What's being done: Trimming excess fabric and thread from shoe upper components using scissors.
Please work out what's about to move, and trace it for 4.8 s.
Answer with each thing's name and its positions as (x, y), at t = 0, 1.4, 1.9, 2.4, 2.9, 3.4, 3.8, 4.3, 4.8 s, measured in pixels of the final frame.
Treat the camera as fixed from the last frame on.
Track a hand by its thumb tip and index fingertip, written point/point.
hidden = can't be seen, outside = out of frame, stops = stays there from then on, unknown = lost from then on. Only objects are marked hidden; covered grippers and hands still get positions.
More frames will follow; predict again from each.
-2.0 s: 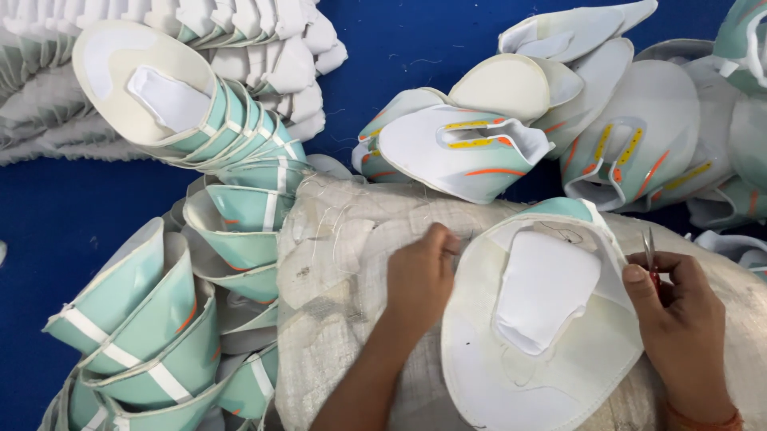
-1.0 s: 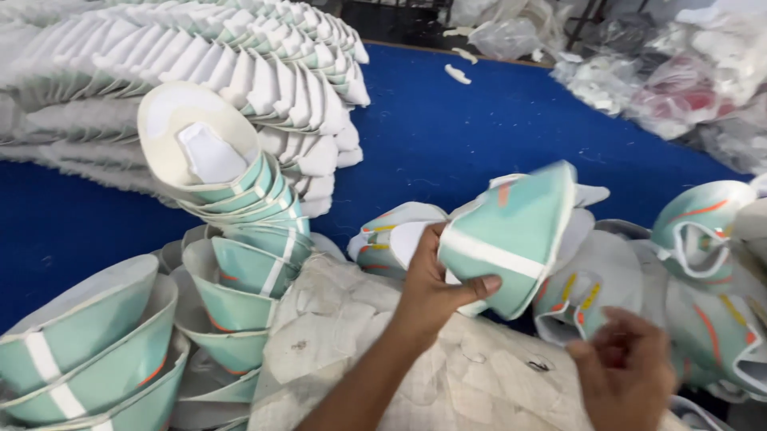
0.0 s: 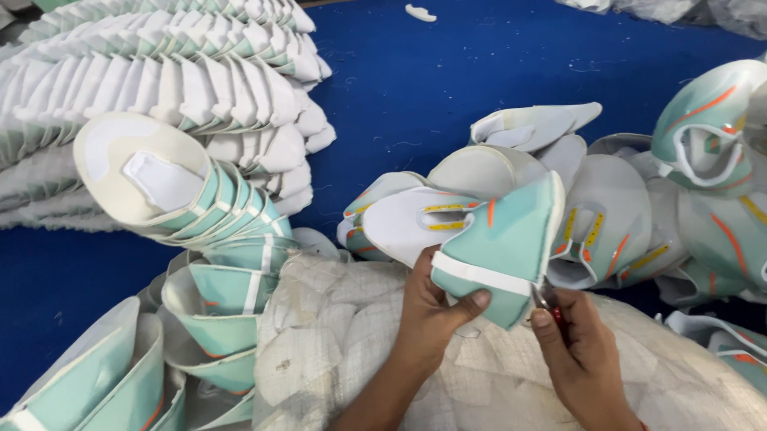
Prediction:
red-handled thread snips: (550, 305) hidden hidden hidden (508, 361) (559, 346) (679, 324) (646, 292) (586, 322)
mint and white shoe upper: (501, 251) hidden (281, 291) (36, 361) (127, 339) (97, 348) stops
mint and white shoe upper: (413, 223) (413, 223) (413, 223) (413, 223) (413, 223) (451, 224) (367, 154) (527, 346) (526, 330)

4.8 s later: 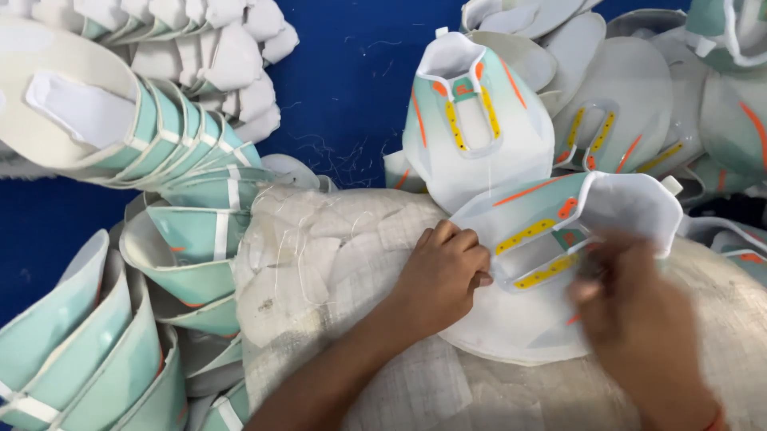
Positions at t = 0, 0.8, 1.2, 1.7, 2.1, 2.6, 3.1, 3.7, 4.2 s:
red-handled thread snips: (630, 247) (527, 295) (527, 299) (525, 286) (595, 284) (718, 280) (707, 271) (715, 246) (713, 268)
mint and white shoe upper: (557, 261) (546, 261) (542, 265) (544, 258) (541, 255) (561, 264) (568, 264) (594, 243) (577, 239)
left hand: (485, 284)/(479, 281) (487, 285)/(482, 283) (472, 242)/(503, 219) (469, 257)/(480, 256) (460, 242)/(476, 232) (543, 329)/(548, 313) (468, 216)/(457, 206) (523, 292)/(557, 269) (577, 369)/(596, 289)
right hand: (580, 271)/(611, 245) (534, 315)/(554, 307) (521, 319)/(549, 297) (523, 307)/(549, 284) (529, 292)/(544, 285) (734, 299)/(704, 287) (696, 267)/(709, 263) (734, 269)/(680, 244) (689, 277)/(661, 253)

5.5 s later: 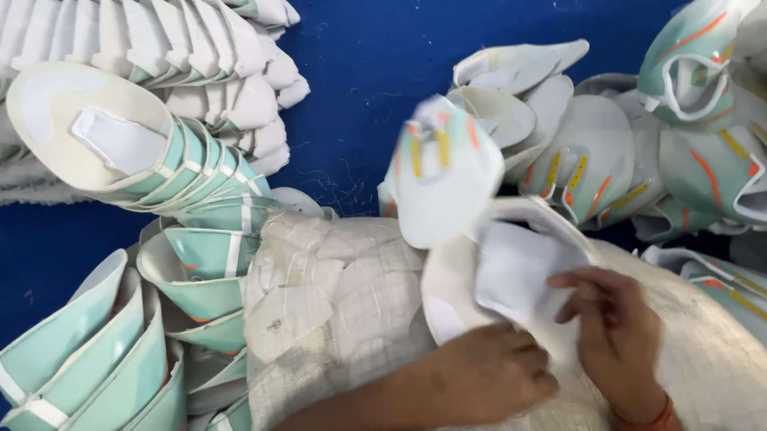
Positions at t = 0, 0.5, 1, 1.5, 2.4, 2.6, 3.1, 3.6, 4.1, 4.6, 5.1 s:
red-handled thread snips: hidden (583, 300) (560, 340) (545, 333) (547, 339) (549, 342) (547, 345) (573, 300) (532, 235) (526, 236) (505, 252)
mint and white shoe upper: (509, 275) (542, 312) (546, 315) (540, 312) (538, 306) (542, 306) (532, 319) (531, 321) (544, 318) (544, 319) (539, 313)
mint and white shoe upper: (443, 171) (443, 171) (443, 171) (443, 171) (470, 160) stops
left hand: (527, 396)/(525, 389) (503, 306)/(542, 296) (513, 307)/(516, 307) (524, 302)/(516, 298) (493, 252)/(496, 211) (494, 245)/(498, 199) (489, 245)/(488, 245) (475, 224)/(474, 221) (450, 192)/(449, 199) (487, 268)/(489, 204) (462, 239)/(448, 245)
right hand: (601, 284)/(600, 273) (579, 312)/(580, 296) (545, 350)/(576, 341) (538, 346)/(563, 334) (532, 348)/(560, 333) (531, 349)/(560, 331) (534, 357)/(560, 340) (551, 314)/(571, 306) (519, 241)/(531, 243) (511, 246)/(527, 240) (494, 261)/(511, 243)

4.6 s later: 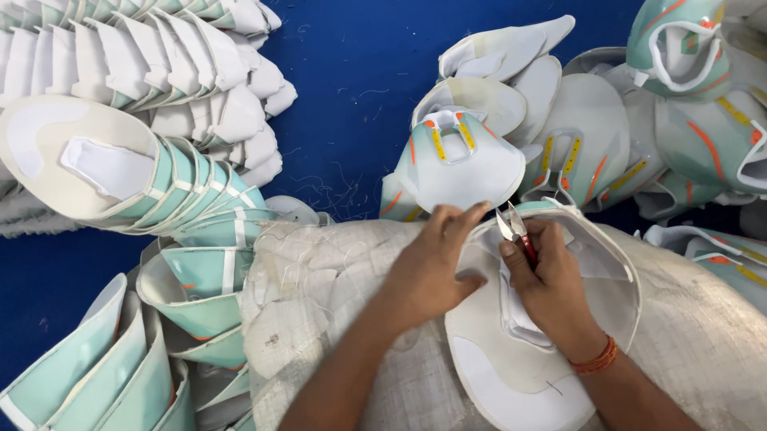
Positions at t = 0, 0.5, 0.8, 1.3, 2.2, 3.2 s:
red-handled thread snips: (518, 233) (498, 251) (465, 266) (470, 265) (555, 255) (543, 272)
mint and white shoe upper: (542, 317) (537, 312) (534, 315) (535, 297) (527, 296) (463, 274)
left hand: (480, 269)/(477, 204) (454, 241)/(440, 248) (438, 247)/(435, 248) (426, 267)/(431, 260) (456, 264)/(452, 249) (332, 241)/(327, 235)
right hand: (504, 245)/(520, 237) (487, 262)/(504, 242) (465, 280)/(481, 260) (473, 280)/(487, 274) (537, 268)/(555, 253) (529, 277)/(546, 270)

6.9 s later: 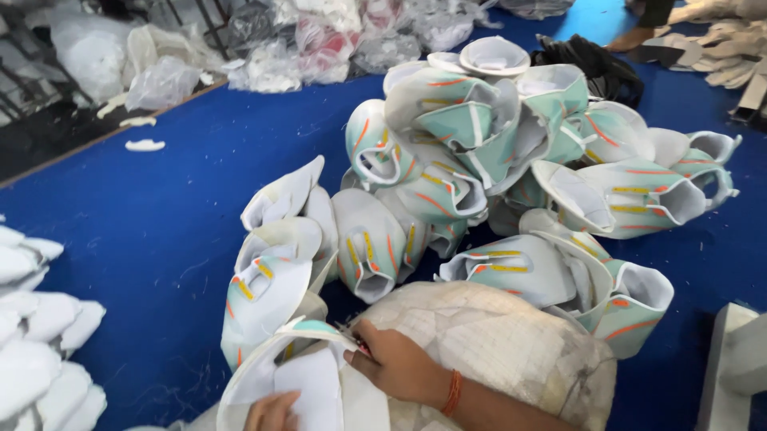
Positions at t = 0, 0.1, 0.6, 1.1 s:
red-handled thread snips: (358, 346) (362, 342) (373, 334) (369, 340)
mint and white shoe upper: (306, 383) (308, 383) (325, 424) outside
left hand: (291, 413)/(292, 397) (339, 415)/(321, 386) outside (323, 411)/(317, 396)

